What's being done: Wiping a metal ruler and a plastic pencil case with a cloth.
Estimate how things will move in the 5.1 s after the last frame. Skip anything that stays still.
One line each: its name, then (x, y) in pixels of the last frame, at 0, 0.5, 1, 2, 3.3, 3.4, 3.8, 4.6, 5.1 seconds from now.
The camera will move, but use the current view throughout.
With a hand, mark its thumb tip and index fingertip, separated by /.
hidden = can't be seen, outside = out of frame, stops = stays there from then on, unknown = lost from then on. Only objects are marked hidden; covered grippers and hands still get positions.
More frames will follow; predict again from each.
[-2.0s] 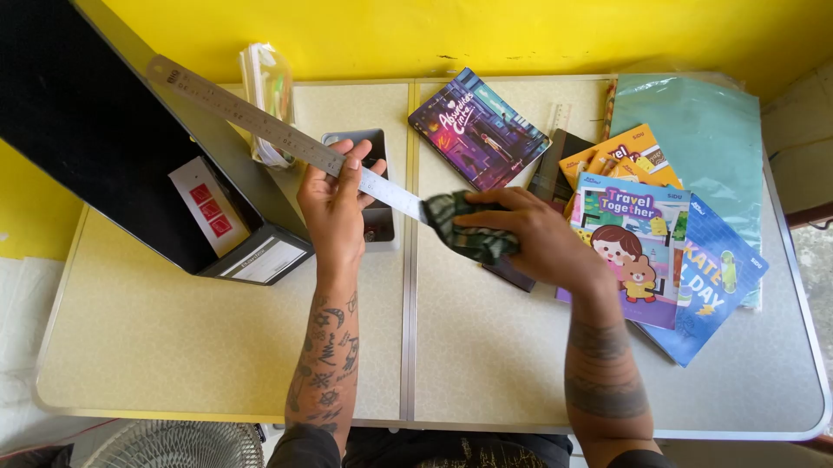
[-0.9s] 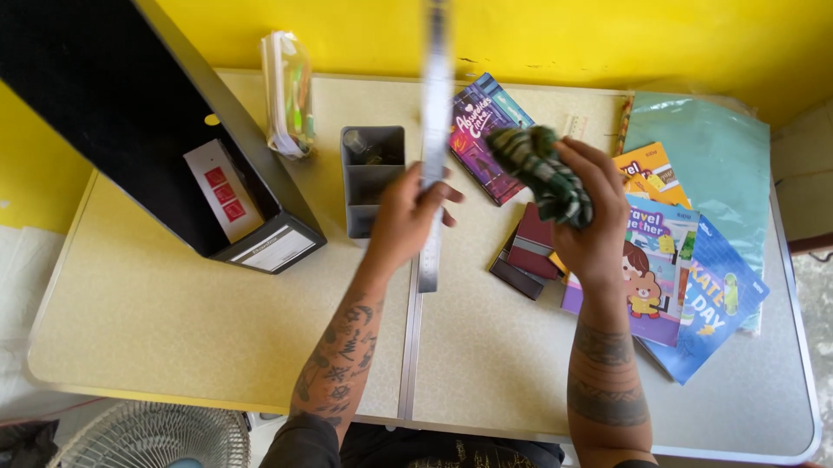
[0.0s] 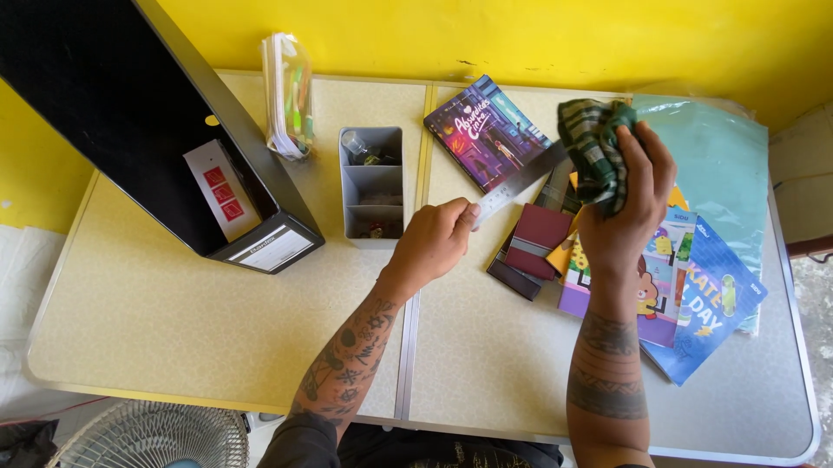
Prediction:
metal ruler: (505, 192) (488, 196) (486, 190) (496, 185) (483, 190) (482, 167) (419, 108) (355, 62) (346, 61)
green plaid cloth: (596, 149) (538, 164) (581, 154) (536, 185) (596, 145) (612, 146) (473, 204) (479, 195) (618, 145)
left hand: (477, 208)/(471, 223) (475, 200)/(454, 229) (467, 198)/(446, 221) (475, 198)/(464, 223) (463, 201)/(460, 208) (453, 190)/(458, 199) (426, 165)/(422, 153) (362, 101)/(360, 92) (361, 122)/(322, 89)
right hand: (593, 170)/(619, 135) (548, 194)/(549, 147) (586, 179)/(616, 134) (541, 186)/(529, 170) (594, 177)/(617, 129) (603, 162)/(626, 135) (463, 229)/(463, 188) (482, 214)/(483, 177) (611, 169)/(631, 137)

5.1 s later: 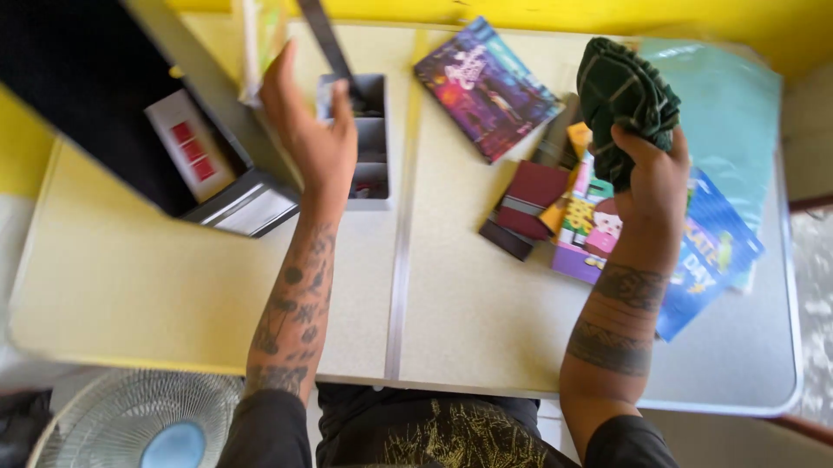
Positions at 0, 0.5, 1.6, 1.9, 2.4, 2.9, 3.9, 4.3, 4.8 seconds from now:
green plaid cloth: (625, 104) (663, 109) (671, 109) (679, 95) (434, 151) (585, 125) (521, 118) (587, 118) (553, 124)
clear plastic ruler: (558, 130) (558, 130) (570, 112) (579, 87) (541, 98) (492, 113) (486, 161) (495, 148) (458, 71)
left hand: (339, 83)/(291, 44) (567, 148)/(545, 131) (544, 149)/(530, 141) (530, 127)/(532, 115) (411, 162)/(414, 170) (427, 162)/(434, 160) (456, 174)/(463, 171) (433, 179)/(435, 176) (449, 153)/(449, 146)
right hand: (617, 131)/(640, 94) (668, 122)/(656, 111) (687, 120)/(670, 111) (697, 106)/(699, 94) (467, 183)/(436, 138) (584, 132)/(596, 110) (535, 148)/(550, 99) (578, 148)/(604, 104) (549, 139)/(556, 122)

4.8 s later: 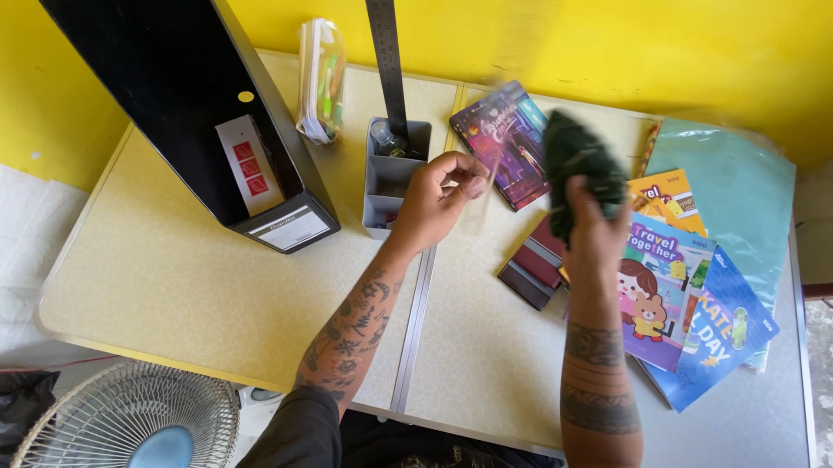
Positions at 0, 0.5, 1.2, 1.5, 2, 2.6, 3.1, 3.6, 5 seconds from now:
green plaid cloth: (582, 166) (492, 199) (542, 206) (611, 164) (517, 173) (514, 174) (549, 168) (544, 165) (549, 173)
clear plastic ruler: (501, 110) (436, 88) (446, 193) (439, 153) (461, 158) (463, 165) (463, 164) (430, 148) (472, 168)
left hand: (483, 181)/(484, 175) (464, 160)/(458, 155) (445, 199)/(455, 192) (433, 156)/(439, 143) (447, 150)/(470, 156) (448, 158)/(473, 157) (448, 158)/(475, 154) (414, 143)/(439, 139) (464, 168)/(482, 171)
right hand: (576, 179)/(584, 165) (474, 225)/(492, 187) (537, 230)/(543, 185) (601, 177)/(633, 153) (528, 215)/(522, 156) (529, 211)/(525, 156) (554, 200)/(565, 147) (551, 203)/(562, 145) (551, 202)/(564, 159)

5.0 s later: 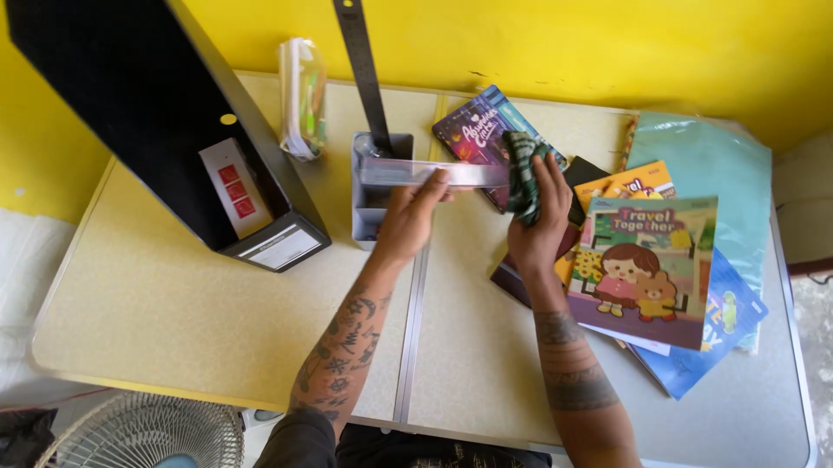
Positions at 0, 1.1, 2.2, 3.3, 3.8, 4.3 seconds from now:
green plaid cloth: (525, 174) (493, 208) (509, 222) (561, 164) (569, 172) (515, 176)
clear plastic ruler: (449, 174) (446, 201) (440, 188) (418, 171) (428, 179) (469, 184)
left hand: (440, 174)/(459, 176) (455, 197)/(457, 194) (433, 184)/(437, 181) (388, 166)/(386, 160) (414, 174)/(399, 170) (436, 179)/(434, 177)
right hand: (529, 202)/(538, 160) (498, 231)/(488, 187) (516, 238)/(507, 210) (560, 191)/(604, 155) (554, 191)/(610, 161) (506, 198)/(528, 160)

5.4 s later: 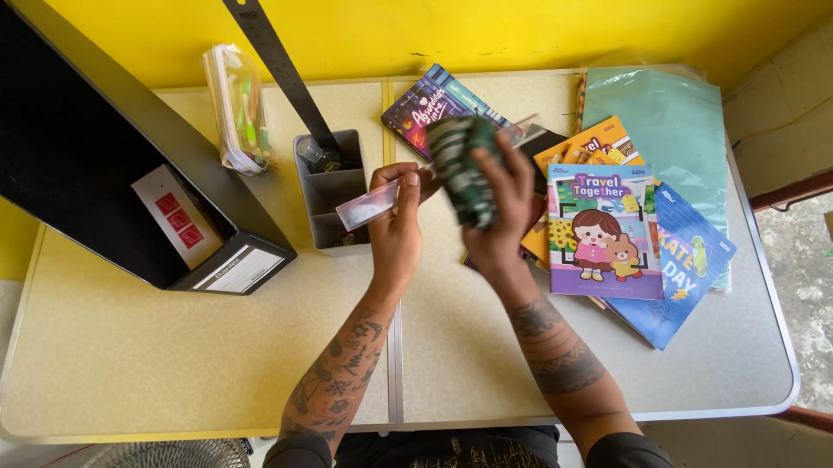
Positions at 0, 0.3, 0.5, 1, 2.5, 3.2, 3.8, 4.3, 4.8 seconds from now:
green plaid cloth: (465, 166) (471, 152) (527, 135) (502, 161) (487, 158) (483, 162) (478, 167) (423, 194) (502, 142)
clear plastic ruler: (440, 169) (421, 164) (408, 160) (502, 163) (511, 139) (502, 142) (499, 145) (478, 92) (476, 173)
left hand: (412, 180)/(417, 174) (386, 162)/(395, 157) (370, 164)/(378, 156) (448, 193)/(450, 174) (436, 203)/(436, 187) (438, 206)/(435, 192) (436, 203)/(433, 192) (428, 187)/(436, 183) (443, 204)/(449, 202)
right hand: (462, 183)/(478, 148) (471, 175)/(482, 136) (525, 149)/(544, 117) (507, 161)/(494, 145) (488, 157)/(481, 150) (484, 160)/(479, 157) (481, 165)/(472, 162) (425, 213)/(424, 181) (516, 169)/(520, 124)

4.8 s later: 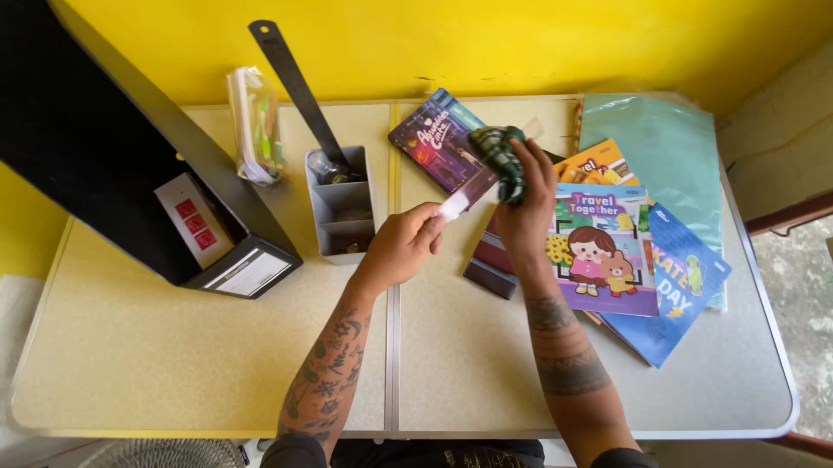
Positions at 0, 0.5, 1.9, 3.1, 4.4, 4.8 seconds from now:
green plaid cloth: (500, 160) (448, 192) (626, 147) (474, 177) (555, 149) (498, 173)
clear plastic ruler: (474, 189) (463, 150) (489, 144) (479, 157) (517, 161) (485, 182)
left hand: (441, 217)/(447, 216) (427, 206)/(435, 217) (429, 206)/(434, 213) (427, 211)/(423, 178) (448, 217)/(448, 221) (440, 221)/(447, 229)
right hand: (513, 186)/(517, 143) (456, 208)/(452, 179) (615, 163)/(656, 150) (491, 204)/(479, 161) (550, 166)/(569, 137) (502, 190)/(503, 160)

